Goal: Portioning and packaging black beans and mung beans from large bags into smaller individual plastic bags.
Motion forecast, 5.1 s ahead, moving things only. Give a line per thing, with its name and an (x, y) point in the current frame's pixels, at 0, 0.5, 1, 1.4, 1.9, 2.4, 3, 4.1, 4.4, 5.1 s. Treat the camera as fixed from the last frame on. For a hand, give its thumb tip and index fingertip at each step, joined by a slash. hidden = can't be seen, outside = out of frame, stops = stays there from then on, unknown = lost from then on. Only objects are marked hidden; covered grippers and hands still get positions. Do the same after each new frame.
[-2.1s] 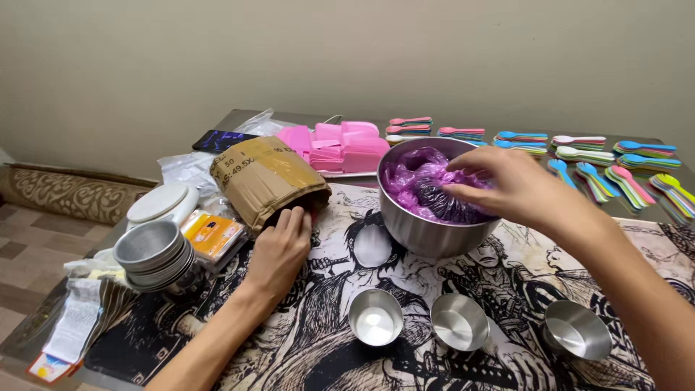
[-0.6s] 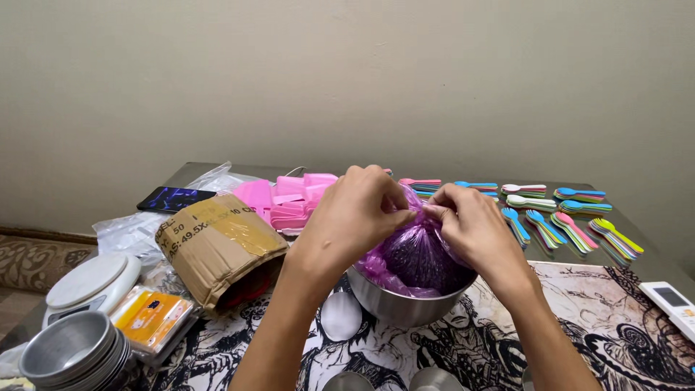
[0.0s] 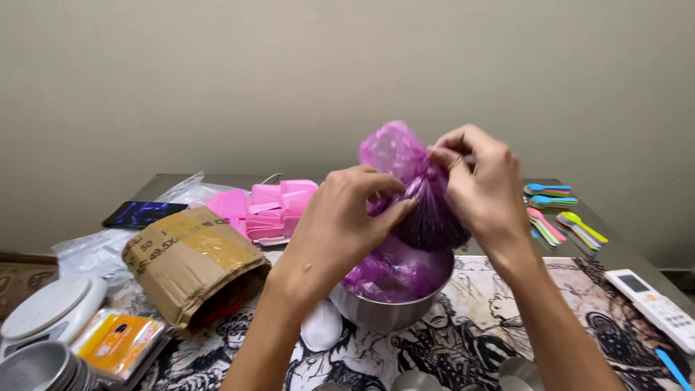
purple plastic bag of black beans: (426, 206) (577, 272) (630, 373) (626, 379) (629, 383) outside (628, 390) (639, 387) (638, 387) (631, 389)
left hand: (408, 216)/(409, 209) (488, 252)/(495, 217) (618, 354)/(576, 355) (594, 334)/(593, 328) (597, 341)/(589, 333) (611, 348)/(595, 339) (599, 353)/(591, 349) (632, 347)/(610, 357) (609, 352)/(596, 332) (633, 363)/(597, 343)
right hand: (432, 150)/(429, 154) (598, 214)/(595, 217) (621, 319)/(615, 314) (623, 360)/(620, 335) (629, 369)/(625, 341) (622, 373)/(643, 359) (611, 376)/(631, 357) (652, 372)/(648, 355) (664, 372)/(668, 363) (672, 369)/(661, 377)

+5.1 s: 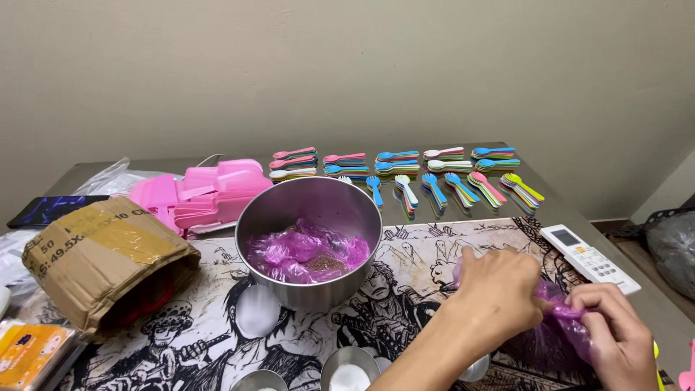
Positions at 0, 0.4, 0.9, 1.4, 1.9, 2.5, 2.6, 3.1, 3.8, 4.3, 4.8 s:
purple plastic bag of black beans: (548, 331) (551, 331) (552, 330) (557, 335) (556, 335) (562, 328) (560, 330) (575, 312) (583, 297) (580, 295) (574, 295)
left hand: (548, 307)/(520, 292) (545, 304)/(526, 278) (534, 300)/(546, 289) (533, 313)/(533, 291) (541, 307)/(531, 289) (556, 274)/(539, 263) (561, 270)/(552, 256) (572, 259)/(554, 256) (546, 345)/(553, 334) (532, 330)/(540, 330) (531, 328)/(544, 324)
right hand: (585, 308)/(575, 317) (589, 313)/(578, 322) (569, 318)/(582, 309) (566, 311)/(566, 308) (549, 327)/(572, 306) (571, 311)/(595, 290) (560, 311)/(582, 289) (691, 304)/(683, 299) (595, 315)/(595, 287) outside outside

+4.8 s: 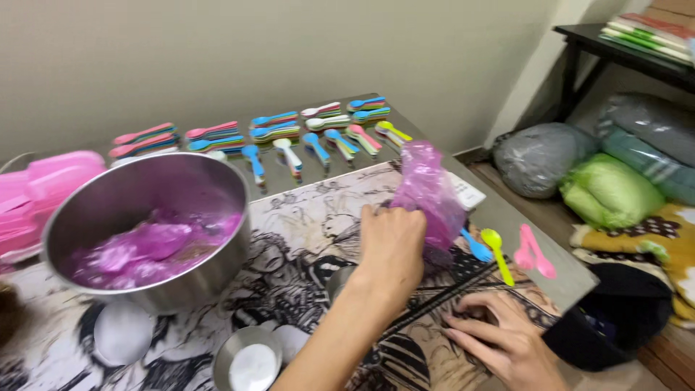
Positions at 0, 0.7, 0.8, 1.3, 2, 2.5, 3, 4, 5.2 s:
purple plastic bag of black beans: (431, 212) (429, 212) (431, 210) (430, 209) (432, 210) (432, 207) (429, 211) (425, 227) (424, 245)
left hand: (405, 249)/(414, 243) (399, 247)/(409, 244) (401, 242)/(412, 238) (400, 254)/(412, 248) (412, 255)/(417, 244) (410, 256)/(417, 244) (418, 251)/(421, 243) (402, 239)/(400, 229) (390, 239)/(381, 224)
right hand: (450, 338)/(443, 321) (455, 315)/(458, 316) (458, 331)/(455, 324) (463, 341)/(457, 316) (448, 328)/(432, 306) (454, 309)/(456, 309) (402, 53)/(368, 39) (447, 241)/(443, 222) (449, 239)/(442, 227)

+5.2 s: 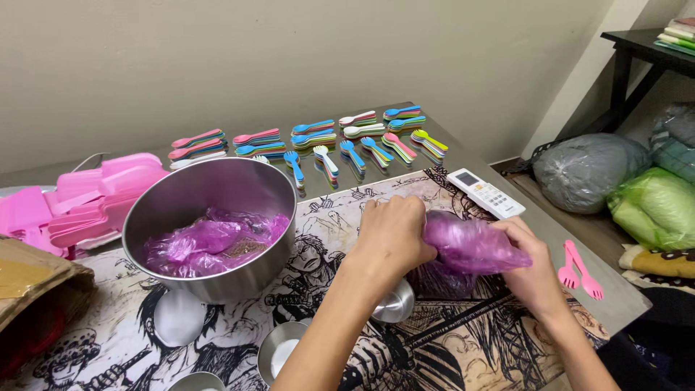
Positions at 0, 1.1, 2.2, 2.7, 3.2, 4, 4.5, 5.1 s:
purple plastic bag of black beans: (458, 255) (464, 268) (479, 245) (474, 249) (474, 246) (450, 245) (457, 251) (467, 267)
small steel cup: (393, 301) (393, 301) (393, 301) (393, 301) (393, 301) (510, 245) (499, 270) (512, 316)
left hand: (425, 248)/(415, 233) (440, 253)/(429, 249) (451, 212)/(453, 193) (421, 167)/(404, 187) (422, 191)/(397, 207) (383, 224)/(387, 211) (396, 248)/(401, 237) (397, 262)/(394, 265)
right hand: (485, 251)/(478, 238) (490, 246)/(489, 238) (559, 213)/(556, 203) (593, 262)/(597, 236) (490, 324)/(500, 306) (499, 277)/(518, 227) (486, 300)/(517, 253) (498, 342)/(524, 307)

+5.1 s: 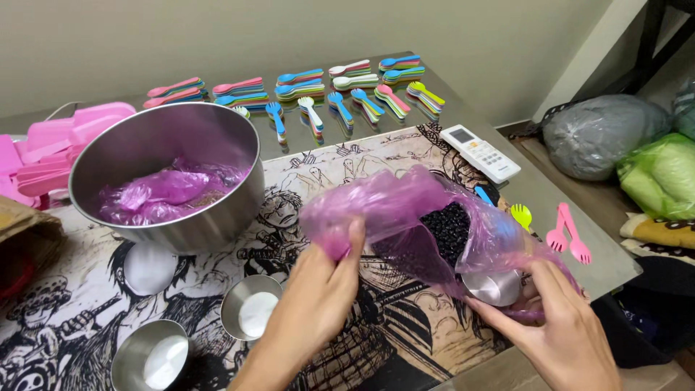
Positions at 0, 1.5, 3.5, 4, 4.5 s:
purple plastic bag of black beans: (443, 230) (452, 221) (376, 200) stops
purple plastic bag of mung beans: (172, 193) (172, 193) (101, 180) outside hidden
small steel cup: (492, 282) (445, 259) (445, 259) hidden hidden
small steel cup: (253, 307) (253, 307) (253, 307) (263, 297) (278, 272)
left hand: (365, 223)/(370, 226) (386, 175)/(405, 180) (61, 96)/(114, 91) outside unknown
right hand: (476, 307)/(506, 274) (549, 216)/(553, 206) (356, 292)/(341, 279) (293, 309)/(292, 294) (290, 292)/(301, 263)

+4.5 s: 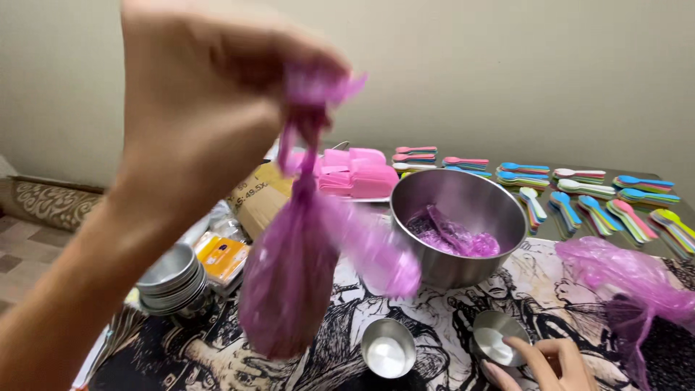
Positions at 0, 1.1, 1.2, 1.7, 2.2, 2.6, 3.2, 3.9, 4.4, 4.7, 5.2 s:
purple plastic bag of mung beans: (291, 272) (284, 338) (289, 339) (298, 343) (292, 353) (295, 351) (297, 348) (298, 352) (303, 353) stops
left hand: (307, 94)/(348, 67) (263, 266)/(237, 227) (255, 289)/(250, 274) (288, 314)/(292, 290) (281, 321)/(285, 303) (301, 312)/(285, 297) (291, 297)/(262, 282) (291, 300)/(269, 293) (301, 305)/(280, 295) (303, 303)/(273, 299) (300, 296)/(272, 298)
right hand: (483, 361)/(503, 340) (312, 287)/(306, 272) (295, 299)/(288, 280) (304, 312)/(298, 290) (302, 315)/(306, 306) (311, 309)/(316, 295) (295, 301)/(304, 293) (295, 304)/(307, 299) (318, 295)/(316, 300) (306, 298)/(312, 292) (308, 303)/(312, 293)

